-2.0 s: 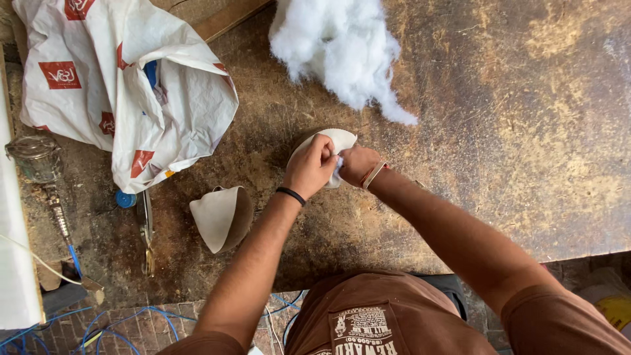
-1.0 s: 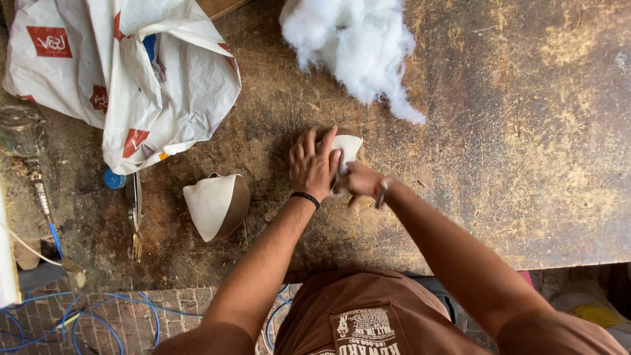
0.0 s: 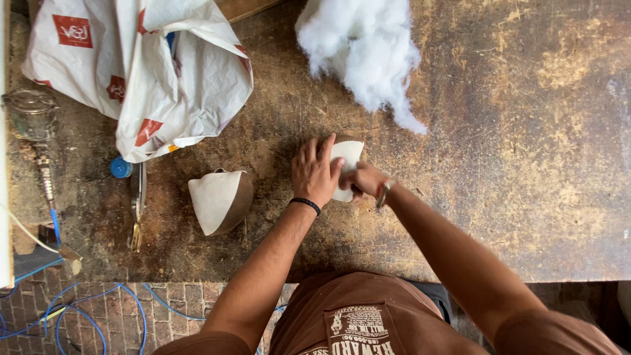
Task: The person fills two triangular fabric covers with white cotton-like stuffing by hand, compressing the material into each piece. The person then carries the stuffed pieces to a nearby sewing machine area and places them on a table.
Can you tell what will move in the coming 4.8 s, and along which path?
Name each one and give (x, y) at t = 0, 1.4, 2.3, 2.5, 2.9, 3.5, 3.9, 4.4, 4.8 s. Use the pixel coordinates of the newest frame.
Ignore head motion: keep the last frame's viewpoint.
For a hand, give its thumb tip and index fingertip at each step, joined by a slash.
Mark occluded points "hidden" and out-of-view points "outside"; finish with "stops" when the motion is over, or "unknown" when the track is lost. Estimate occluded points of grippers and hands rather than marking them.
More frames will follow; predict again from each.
white and brown triangular fabric cover: (340, 166) (334, 177) (332, 164) (324, 158) (312, 170) (294, 163) (328, 161) (325, 158) (330, 156)
handful of white stuffing: hidden hidden (433, 187) (415, 161) (319, 150) (327, 170) (330, 173) (312, 149) (328, 153)
left hand: (342, 160)/(328, 134) (365, 64)/(370, 58) (360, 170)/(345, 163) (339, 159)/(324, 151) (318, 157)/(311, 150) (315, 161)/(313, 150) (310, 160)/(310, 156) (305, 151)/(300, 128) (333, 162)/(333, 155)
right hand: (345, 183)/(347, 182) (366, 84)/(374, 59) (439, 180)/(427, 172) (418, 153)/(406, 142) (333, 168)/(323, 152) (333, 191)/(340, 193) (328, 194)/(341, 196) (317, 164)/(317, 159) (329, 195)/(336, 183)

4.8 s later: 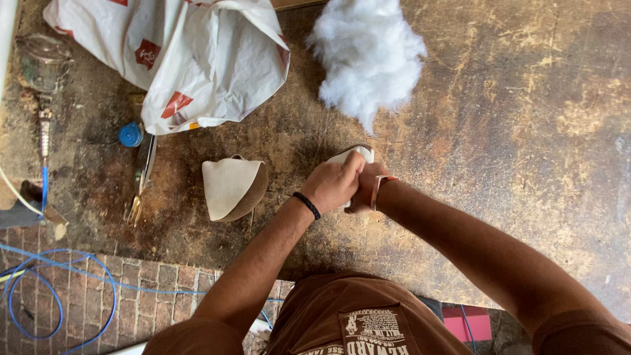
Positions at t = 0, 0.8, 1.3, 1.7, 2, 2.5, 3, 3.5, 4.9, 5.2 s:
white and brown triangular fabric cover: (350, 166) (347, 163) (359, 172) (362, 166) (365, 171) (364, 180) (362, 174) (359, 170) (363, 165) (367, 182)
handful of white stuffing: (353, 163) (370, 172) hidden hidden hidden hidden hidden hidden hidden hidden
left hand: (356, 172)/(358, 166) (372, 176)/(366, 165) (369, 166)/(360, 140) (374, 169)/(362, 138) (376, 173)/(364, 140) (376, 186)/(370, 147) (379, 177)/(371, 142) (378, 177)/(358, 133) (373, 163)/(367, 132) (367, 175)/(351, 137)
right hand: (345, 203)/(353, 193) (356, 206)/(360, 187) (375, 198)/(365, 181) (396, 151)/(376, 158) (410, 159)/(400, 148) (382, 171)/(382, 142) (383, 205)/(382, 199) (378, 190)/(372, 193) (381, 181)/(382, 164) (381, 182)/(389, 151)

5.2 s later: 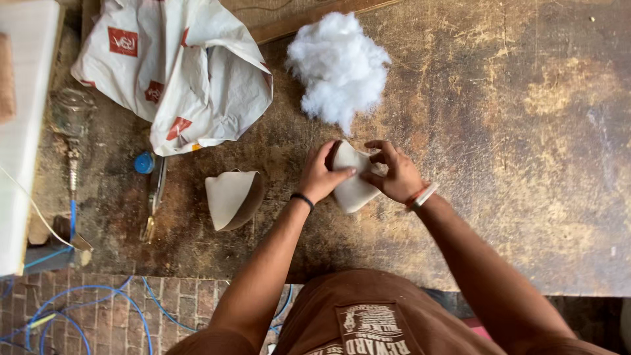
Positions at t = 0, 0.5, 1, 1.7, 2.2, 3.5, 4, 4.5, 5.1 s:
white and brown triangular fabric cover: (353, 177) (370, 214) (370, 210) (386, 225) (379, 247) (216, 349) (231, 301) (189, 274) (186, 280)
white and brown triangular fabric cover: (235, 199) (235, 199) (235, 199) (235, 199) (235, 199) (235, 199) (235, 199) (237, 178) (212, 204)
left hand: (352, 171)/(332, 138) (360, 246)/(357, 203) (366, 240)/(346, 186) (386, 250)/(360, 201) (388, 292)/(323, 232) outside/(166, 324) (231, 328)/(206, 273) (183, 286)/(178, 269) (170, 306)/(173, 273)
right hand: (362, 172)/(364, 143) (377, 241)/(383, 213) (372, 250)/(402, 195) (393, 248)/(403, 208) (394, 268)/(377, 230) (258, 348)/(214, 318) (229, 298)/(229, 269) (234, 171)/(268, 162) (203, 217)/(208, 188)

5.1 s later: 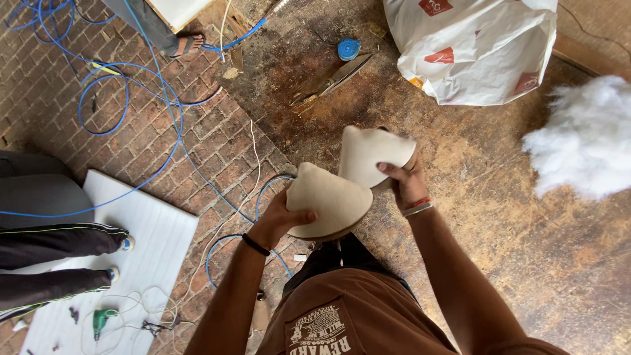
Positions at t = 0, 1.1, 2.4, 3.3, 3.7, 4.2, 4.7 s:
white and brown triangular fabric cover: (328, 203) (195, 204) outside outside outside outside outside
white and brown triangular fabric cover: (375, 156) (183, 162) (24, 26) outside outside outside outside
left hand: (314, 216)/(311, 182) (174, 220)/(185, 197) outside outside outside outside outside
right hand: (379, 167)/(392, 143) (169, 175)/(169, 152) outside outside outside outside outside

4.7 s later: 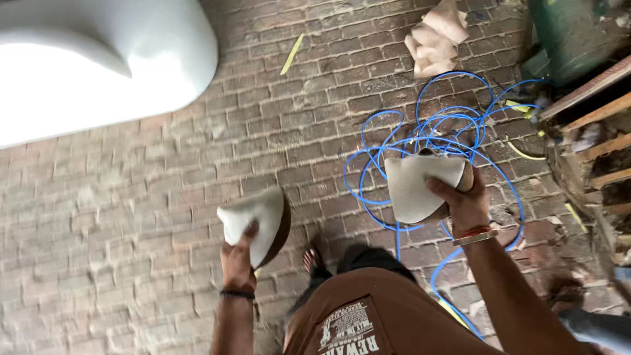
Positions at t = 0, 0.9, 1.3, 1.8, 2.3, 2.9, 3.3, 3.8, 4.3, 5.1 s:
white and brown triangular fabric cover: (256, 225) outside outside outside outside outside outside outside outside outside
white and brown triangular fabric cover: (424, 186) outside outside outside outside outside outside outside outside outside
left hand: (254, 227)/(246, 218) outside outside outside outside outside outside outside outside outside
right hand: (430, 184)/(450, 165) outside outside outside outside outside outside outside outside outside

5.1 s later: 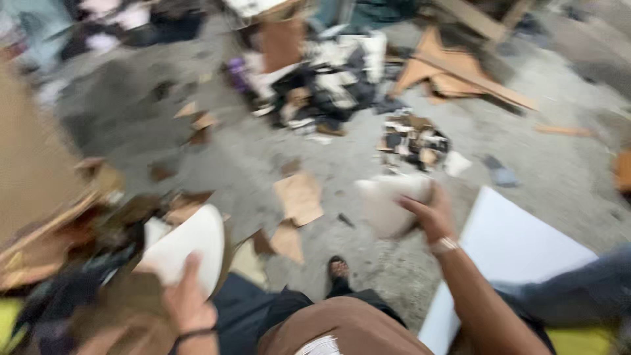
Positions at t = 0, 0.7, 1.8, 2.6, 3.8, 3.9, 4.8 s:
white and brown triangular fabric cover: (187, 251) (122, 91) outside outside outside outside hidden
white and brown triangular fabric cover: (392, 203) (245, 81) outside outside outside outside hidden
left hand: (193, 255)/(186, 255) (131, 106)/(124, 114) outside outside outside/(160, 9) (137, 5)/(141, 16) outside/(7, 48)
right hand: (402, 203)/(411, 186) (246, 70)/(260, 69) outside outside/(214, 14) outside outside outside

